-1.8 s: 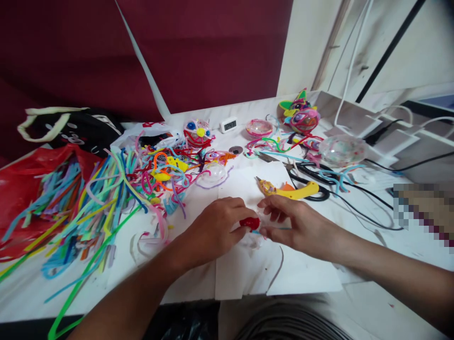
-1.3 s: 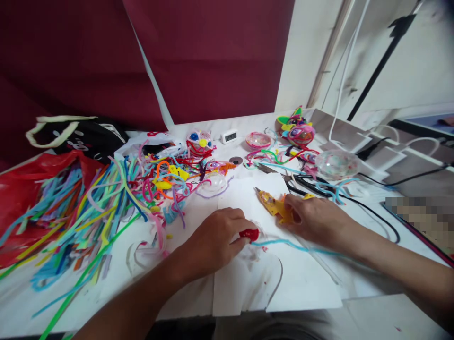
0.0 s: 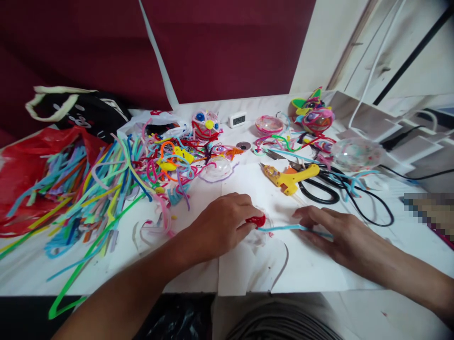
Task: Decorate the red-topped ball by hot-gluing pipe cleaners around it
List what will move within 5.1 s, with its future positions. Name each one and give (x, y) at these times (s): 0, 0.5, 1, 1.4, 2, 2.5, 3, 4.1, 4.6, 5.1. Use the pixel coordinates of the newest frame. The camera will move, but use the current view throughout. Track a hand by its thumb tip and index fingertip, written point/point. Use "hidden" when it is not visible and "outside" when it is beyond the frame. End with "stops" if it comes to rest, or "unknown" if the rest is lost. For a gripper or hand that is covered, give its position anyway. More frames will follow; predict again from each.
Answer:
light blue pipe cleaner: (298, 228) (294, 225) (281, 218) (277, 220) (271, 223) (267, 225) (264, 224) (337, 180) (342, 187) (355, 199)
left hand: (256, 225)/(265, 221) (256, 225)/(265, 219) (255, 224)/(265, 222) (257, 225)/(264, 221) (257, 225)/(263, 223) (255, 223)/(267, 221) (256, 224)/(267, 219) (254, 215)/(267, 209) (262, 223)/(252, 205) (268, 246)/(250, 218)
right hand: (304, 233)/(295, 222) (280, 236)/(276, 228) (267, 227)/(270, 231) (264, 226)/(267, 230) (264, 227)/(265, 230) (272, 228)/(269, 224) (268, 217)/(267, 217) (268, 216)/(265, 216) (267, 218)/(264, 210) (268, 221)/(268, 213)

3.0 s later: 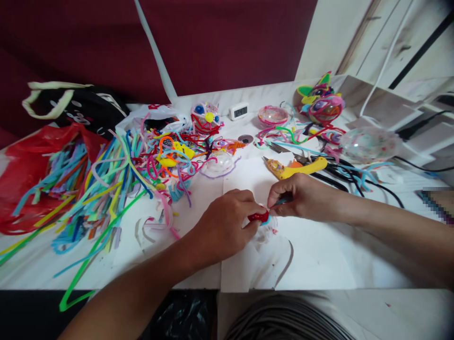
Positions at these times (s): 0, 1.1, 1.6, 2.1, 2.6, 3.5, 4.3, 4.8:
light blue pipe cleaner: (267, 222) (349, 174) (352, 181) (363, 194) (360, 210) (352, 220) (343, 217) (344, 217)
left hand: (258, 221)/(270, 215) (256, 212)/(270, 206) (265, 221)/(255, 201) (271, 243)/(252, 215) (246, 243)/(262, 208) (258, 225)/(266, 203) (258, 223)/(269, 203) (255, 234)/(262, 200)
right hand: (272, 213)/(270, 214) (272, 213)/(268, 213) (271, 215)/(267, 207) (272, 217)/(271, 209) (271, 225)/(276, 225) (273, 222)/(271, 224) (271, 217)/(265, 223) (270, 220)/(263, 221)

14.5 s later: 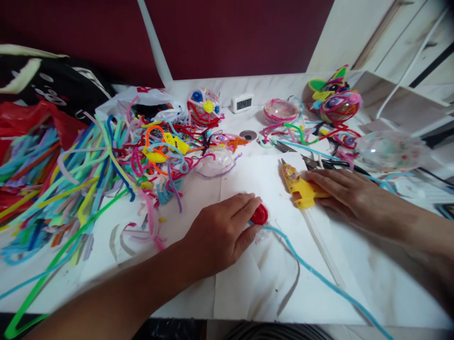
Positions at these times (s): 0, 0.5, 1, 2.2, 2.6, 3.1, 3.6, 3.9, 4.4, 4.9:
clear ball with red top: (259, 219) (259, 220) (260, 221) (258, 220) (256, 216) (256, 218) (253, 219) (251, 223) stops
light blue pipe cleaner: (326, 280) (286, 235) (271, 220) (339, 161) (322, 147) (320, 145) (321, 161) (333, 189) (339, 206) (336, 208)
left hand: (259, 227)/(262, 201) (259, 229)/(262, 201) (259, 227)/(263, 202) (259, 227)/(265, 205) (258, 227)/(251, 182) (265, 242)/(251, 209) (258, 242)/(251, 206) (250, 248)/(256, 211) (254, 251)/(256, 211) (254, 242)/(259, 209)
right hand: (319, 196)/(305, 175) (289, 241)/(272, 225) (280, 218)/(277, 223) (269, 203)/(270, 210) (263, 205)/(249, 203) (265, 208)/(253, 210) (267, 216)/(258, 214) (272, 227)/(261, 223) (263, 232)/(257, 221) (267, 232)/(255, 222)

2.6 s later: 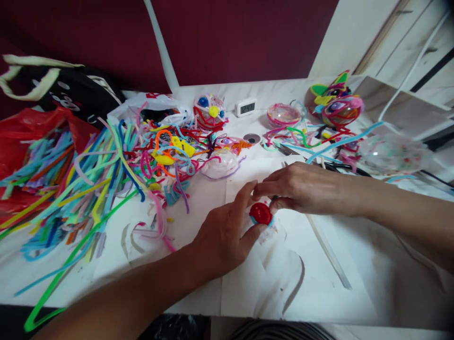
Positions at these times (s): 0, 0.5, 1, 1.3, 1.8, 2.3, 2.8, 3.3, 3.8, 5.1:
clear ball with red top: (262, 216) (261, 218) (259, 219) (257, 223) (254, 225) (255, 225) (255, 226) (258, 229) (262, 228) (255, 223)
light blue pipe cleaner: (325, 150) (323, 148) (324, 163) (336, 190) (342, 206) (339, 208) (333, 189) (326, 184) stops
left hand: (264, 226)/(257, 183) (270, 241)/(256, 209) (264, 241)/(256, 207) (256, 246)/(262, 211) (260, 249)/(262, 211) (260, 240)/(264, 210) (258, 240)/(263, 216) (258, 236)/(268, 220) (252, 245)/(266, 218) (252, 263)/(265, 227)
right hand: (269, 206)/(254, 203) (270, 208)/(259, 210) (272, 216)/(264, 214) (277, 226)/(266, 223) (268, 232)/(262, 221) (272, 232)/(261, 221) (276, 230)/(263, 228) (272, 226)/(266, 228) (270, 222)/(267, 223) (269, 224)/(271, 224)

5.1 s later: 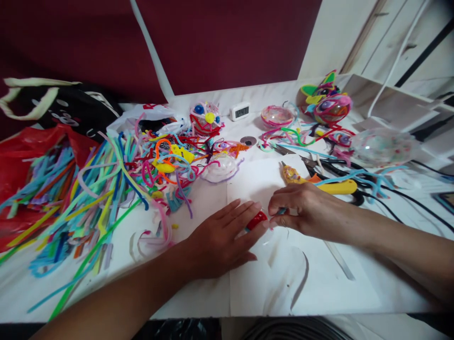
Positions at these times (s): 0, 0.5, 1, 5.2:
light blue pipe cleaner: (321, 182) (322, 182) (329, 177) (321, 205)
left hand: (258, 261)/(267, 226) (260, 263)/(269, 227) (259, 268)/(269, 232) (256, 260)/(273, 236)
right hand: (271, 222)/(273, 222) (271, 222)/(274, 220) (298, 228)/(290, 227) unknown

